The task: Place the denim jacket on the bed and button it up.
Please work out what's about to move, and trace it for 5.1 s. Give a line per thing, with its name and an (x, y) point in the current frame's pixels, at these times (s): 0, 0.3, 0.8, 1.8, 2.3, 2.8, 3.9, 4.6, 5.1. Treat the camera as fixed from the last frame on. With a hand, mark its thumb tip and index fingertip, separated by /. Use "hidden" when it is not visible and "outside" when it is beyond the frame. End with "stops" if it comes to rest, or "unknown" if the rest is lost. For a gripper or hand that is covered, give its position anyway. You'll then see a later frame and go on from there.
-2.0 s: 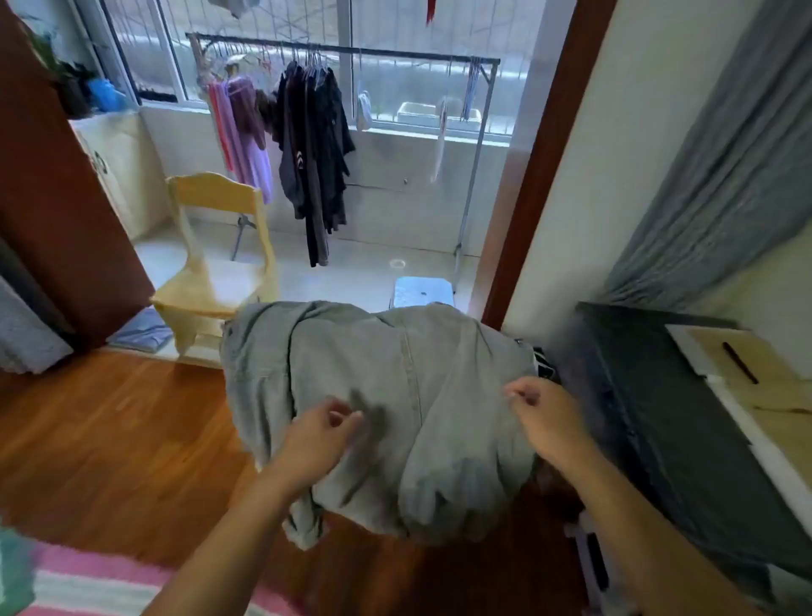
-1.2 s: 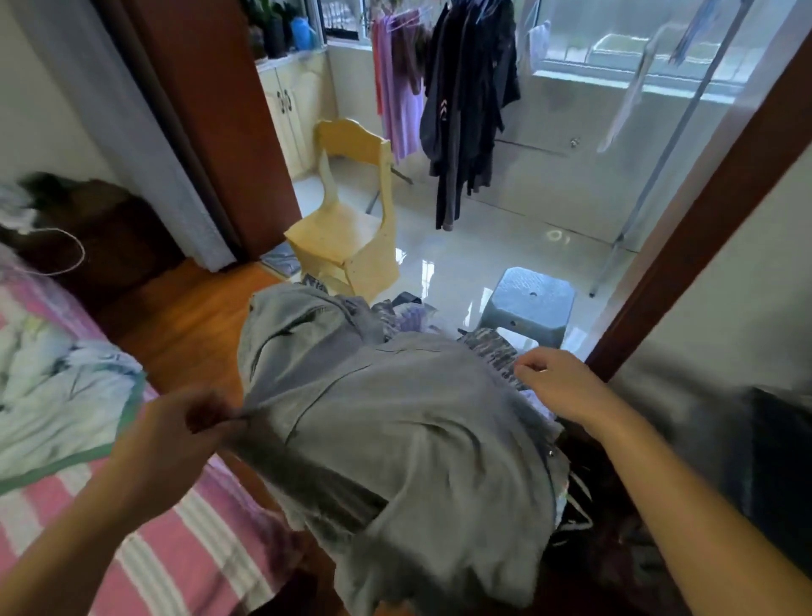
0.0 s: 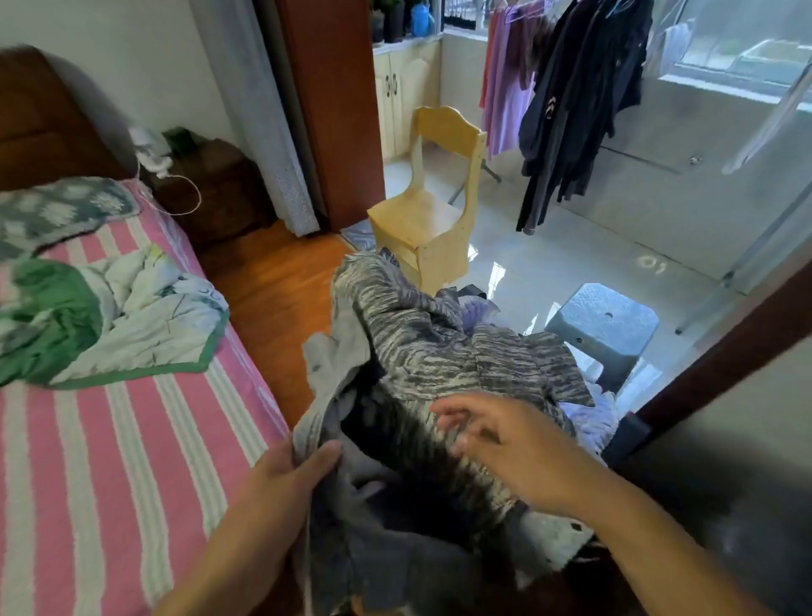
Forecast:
light blue denim jacket: (362, 508) (249, 550) outside hidden outside outside outside stops
left hand: (344, 446)/(354, 443) (170, 469)/(181, 467) unknown
right hand: (454, 433)/(423, 400) (265, 426)/(211, 399) outside unknown

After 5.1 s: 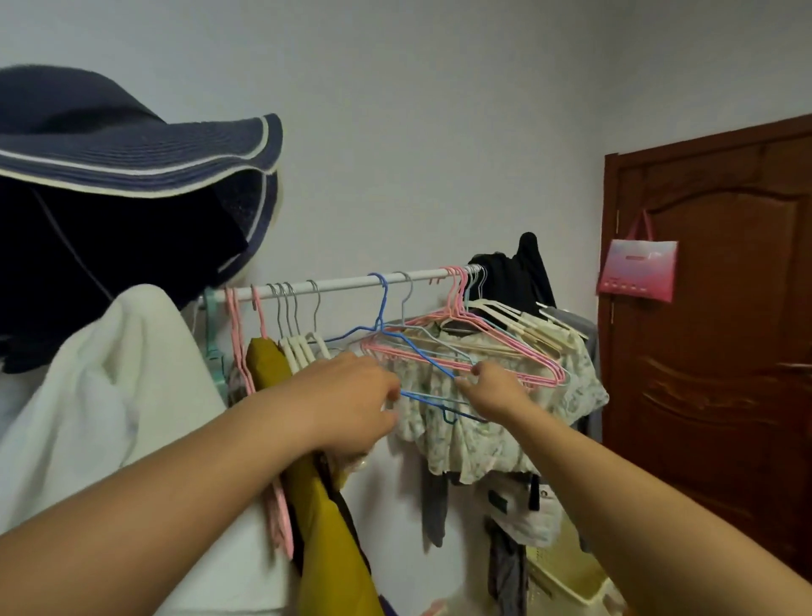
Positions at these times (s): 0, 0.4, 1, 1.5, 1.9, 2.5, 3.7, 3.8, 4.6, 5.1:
blue wire hanger: (393, 359) (402, 317) hidden hidden hidden hidden hidden hidden hidden hidden
left hand: (399, 408)/(399, 395) (421, 361)/(419, 354) outside unknown
right hand: (456, 376)/(471, 381) (475, 337)/(473, 362) unknown

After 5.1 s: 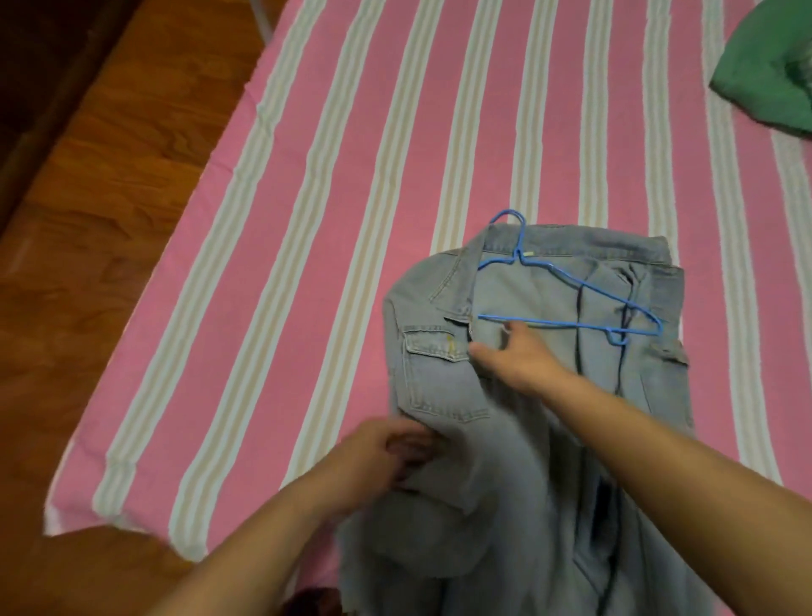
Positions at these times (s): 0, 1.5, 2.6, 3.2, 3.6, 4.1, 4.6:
light blue denim jacket: (520, 438) (470, 423) (472, 439) (487, 455) (507, 401) (495, 389) (463, 400)
blue wire hanger: (539, 290) (539, 290) (539, 290) (539, 290) (504, 289) (476, 278) (496, 170)
left hand: (398, 457)/(437, 443) (332, 448)/(310, 452) outside (513, 372)/(513, 370) (480, 338)/(498, 324) (477, 304)/(474, 297) (452, 308)/(417, 301)
right hand: (469, 347)/(501, 334) (497, 459)/(507, 469) outside/(500, 564) (680, 411)/(673, 400) (655, 333)/(667, 328) (591, 331)/(589, 327) (571, 299)/(612, 280)

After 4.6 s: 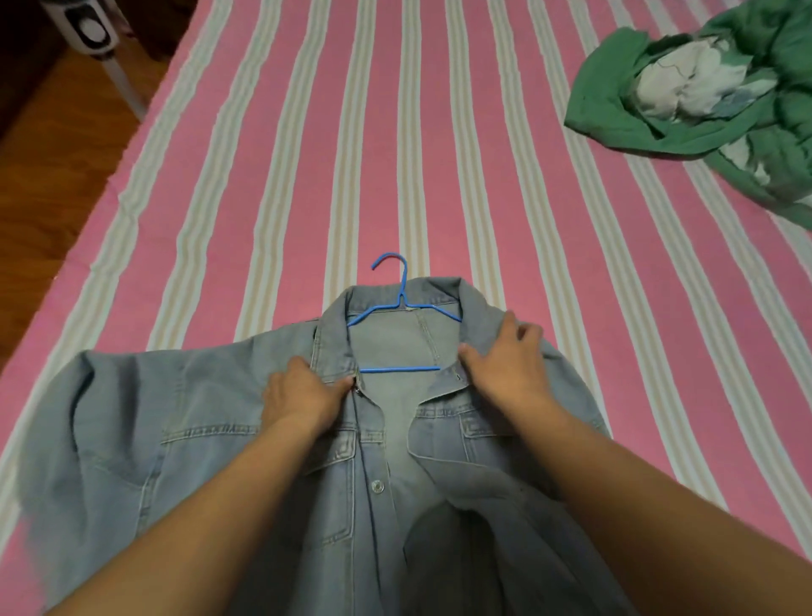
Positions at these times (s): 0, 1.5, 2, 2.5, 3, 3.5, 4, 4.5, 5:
light blue denim jacket: (374, 483) (391, 442) (393, 438) (403, 454) (402, 454) (397, 478) (395, 513) (412, 520) (399, 543)
left hand: (349, 376)/(311, 375) (436, 493)/(440, 498) (405, 570)/(386, 555) outside/(363, 597) outside outside outside outside outside
right hand: (468, 344)/(507, 315) (569, 487)/(589, 482) (582, 593)/(572, 594) outside outside/(485, 612) outside outside outside outside

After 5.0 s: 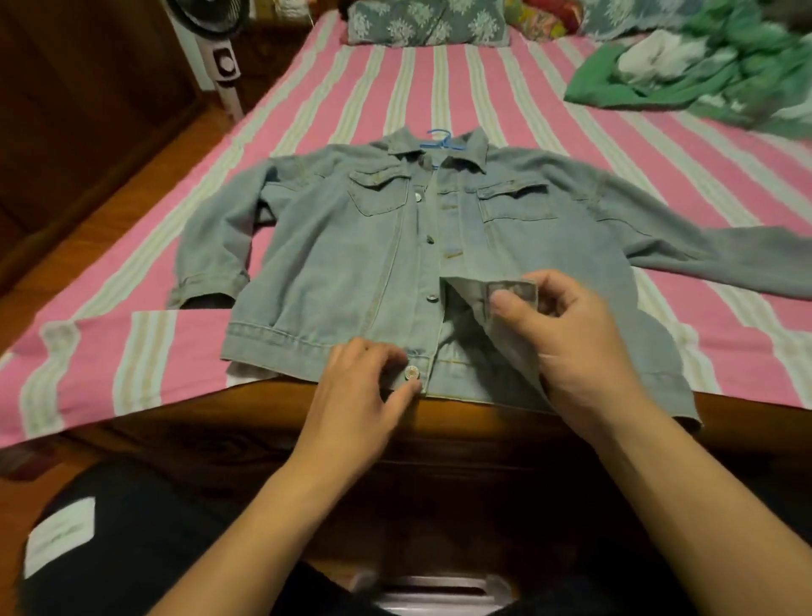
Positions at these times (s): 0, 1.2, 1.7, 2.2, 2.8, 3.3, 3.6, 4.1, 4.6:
left hand: (417, 380)/(405, 359) (397, 365)/(397, 368) (421, 379)/(423, 362) (415, 378)/(414, 366) (405, 362)/(394, 362) (418, 372)/(403, 360) (416, 379)/(403, 359) (414, 374)/(405, 351) (407, 400)/(392, 382)
right hand: (488, 299)/(500, 304) (439, 342)/(452, 351) (413, 364)/(429, 369) (435, 385)/(414, 373) (438, 360)/(427, 350) (427, 363)/(424, 360) (430, 361)/(423, 357) (430, 350)/(415, 336) (456, 330)/(448, 333)

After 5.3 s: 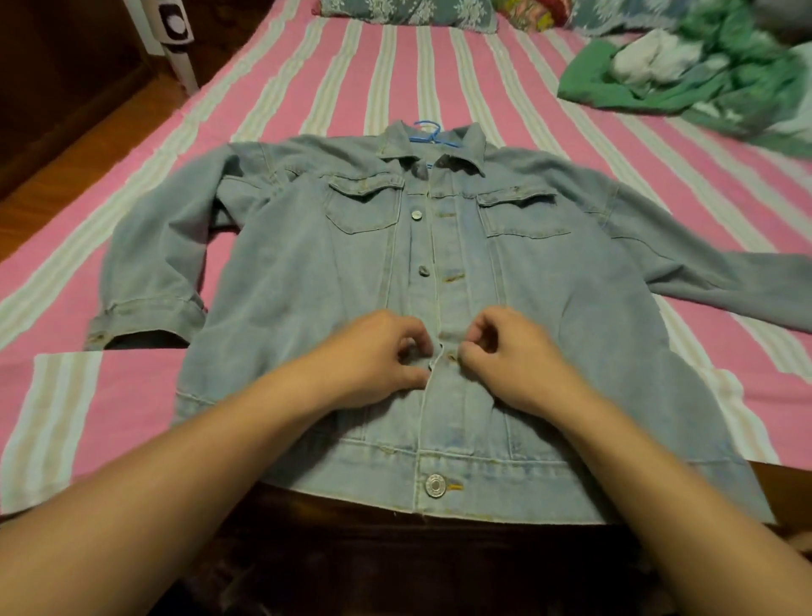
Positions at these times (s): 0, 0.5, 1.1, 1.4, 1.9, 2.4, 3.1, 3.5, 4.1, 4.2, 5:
left hand: (430, 375)/(427, 353) (434, 369)/(420, 376) (419, 348)/(428, 351) (429, 348)/(435, 346) (434, 347)/(436, 351) (437, 347)/(439, 352) (436, 344)/(423, 341) (432, 357)/(418, 333) (427, 358)/(412, 333) (425, 350)/(409, 333) (409, 279)/(419, 270)
right hand: (459, 346)/(475, 349) (426, 360)/(466, 372) (495, 330)/(501, 342) (480, 329)/(482, 330) (453, 319)/(431, 324) (440, 354)/(440, 345) (454, 374)/(443, 360) (446, 350)/(448, 336) (444, 347)/(443, 337) (443, 349)/(437, 343) (459, 275)/(455, 269)

